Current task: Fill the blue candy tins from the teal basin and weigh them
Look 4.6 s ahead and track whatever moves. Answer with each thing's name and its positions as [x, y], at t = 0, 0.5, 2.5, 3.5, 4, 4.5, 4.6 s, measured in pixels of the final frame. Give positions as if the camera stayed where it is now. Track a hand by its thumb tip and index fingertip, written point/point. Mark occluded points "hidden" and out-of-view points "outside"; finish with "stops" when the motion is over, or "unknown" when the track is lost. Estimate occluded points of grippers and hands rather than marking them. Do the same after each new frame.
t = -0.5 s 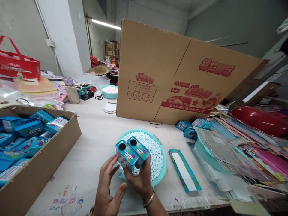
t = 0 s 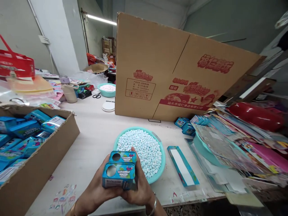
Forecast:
blue candy tin: [123, 158] [123, 158] [125, 146] [135, 145] [135, 140] [135, 137] [135, 137]
blue candy tin: [119, 175] [123, 176] [127, 139] [135, 138] [135, 132] [135, 130] [135, 130]
left hand: [123, 187]/[122, 154] [129, 178]/[120, 155] [122, 148]/[128, 140] [132, 148]/[134, 139] [137, 142]/[136, 130] [134, 140]/[137, 128] [134, 140]/[137, 128]

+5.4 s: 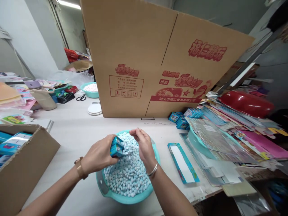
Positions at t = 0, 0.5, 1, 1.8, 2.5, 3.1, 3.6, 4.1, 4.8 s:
blue candy tin: [117, 151] [125, 155] [126, 149] [124, 152] [123, 152] [108, 159] [111, 157] [124, 158] [120, 150]
blue candy tin: [117, 142] [125, 147] [124, 141] [124, 142] [123, 143] [111, 149] [114, 147] [124, 148] [120, 140]
left hand: [116, 155]/[119, 142] [120, 157]/[125, 147] [129, 155]/[126, 138] [124, 154]/[125, 137] [123, 156]/[124, 138] [112, 167]/[112, 144] [110, 163]/[115, 141] [122, 162]/[126, 148] [122, 154]/[121, 137]
right hand: [137, 129]/[132, 133] [132, 138]/[130, 137] [131, 130]/[132, 131] [132, 129]/[131, 131] [130, 131]/[129, 133] [131, 153]/[131, 143] [130, 152]/[129, 144] [134, 139]/[133, 141] [128, 129]/[128, 132]

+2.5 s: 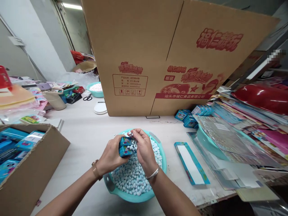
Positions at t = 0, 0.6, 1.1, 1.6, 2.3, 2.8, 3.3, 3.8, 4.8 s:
blue candy tin: [126, 151] [113, 158] [115, 155] [129, 156] [124, 148] [122, 152] [127, 157] [118, 159] [125, 152]
blue candy tin: [126, 142] [115, 148] [118, 146] [128, 147] [124, 138] [122, 142] [128, 146] [121, 148] [126, 142]
left hand: [127, 154]/[127, 137] [116, 165]/[116, 143] [114, 161]/[119, 140] [126, 161]/[130, 147] [126, 153]/[124, 136] [123, 157]/[123, 138] [128, 163]/[127, 141] [121, 169]/[120, 141] [129, 161]/[124, 139]
right hand: [133, 130]/[133, 132] [135, 151]/[135, 141] [134, 150]/[133, 142] [138, 138]/[137, 140] [131, 128]/[131, 131] [133, 131]/[133, 133] [135, 132]/[134, 135] [140, 139]/[138, 140] [140, 141]/[133, 135]

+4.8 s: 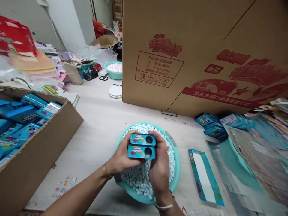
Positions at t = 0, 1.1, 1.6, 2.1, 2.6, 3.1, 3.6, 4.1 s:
blue candy tin: [141, 152] hidden hidden [80, 155] [67, 176] [69, 178] [63, 196] [62, 202]
blue candy tin: [143, 140] hidden hidden [81, 146] [71, 164] [74, 165] [73, 179] [74, 184]
small white rectangular digital scale: [71, 98] [71, 98] [61, 100] [99, 120] [101, 126] [97, 135] [98, 147] [98, 147]
right hand: [162, 146]/[153, 133] [83, 103]/[83, 95] [62, 106]/[57, 99] [95, 121]/[99, 110] [112, 131]/[97, 117] [95, 136]/[93, 123] [86, 153]/[85, 142] [95, 178]/[92, 178]

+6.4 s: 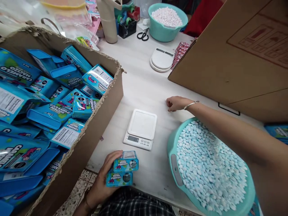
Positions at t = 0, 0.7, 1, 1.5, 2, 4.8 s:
blue candy tin: [120, 178] [120, 176] [126, 176] [126, 178] [126, 177] [131, 179]
blue candy tin: [126, 163] [128, 162] [134, 163] [134, 164] [133, 163] [139, 165]
left hand: [125, 178]/[122, 154] [127, 180]/[124, 155] [133, 181]/[129, 155] [133, 184]/[126, 151] [130, 180]/[131, 155] [136, 148]/[144, 136]
right hand: [170, 111]/[169, 108] [214, 169]/[216, 150] [202, 168]/[202, 154] [238, 161]/[235, 161] [245, 165]/[251, 166] unknown

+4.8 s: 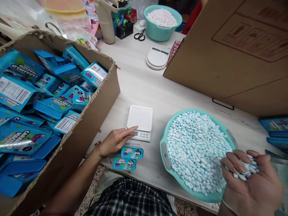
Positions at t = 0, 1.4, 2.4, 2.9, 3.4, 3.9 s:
handful of pale blue candies: hidden [257, 178] [259, 175] [257, 174] [252, 169] [247, 167]
left hand: [130, 137]/[137, 126] [134, 133]/[138, 120] [139, 136]/[145, 124] [111, 127]/[109, 116] [118, 152]/[118, 137] [133, 168]/[128, 141]

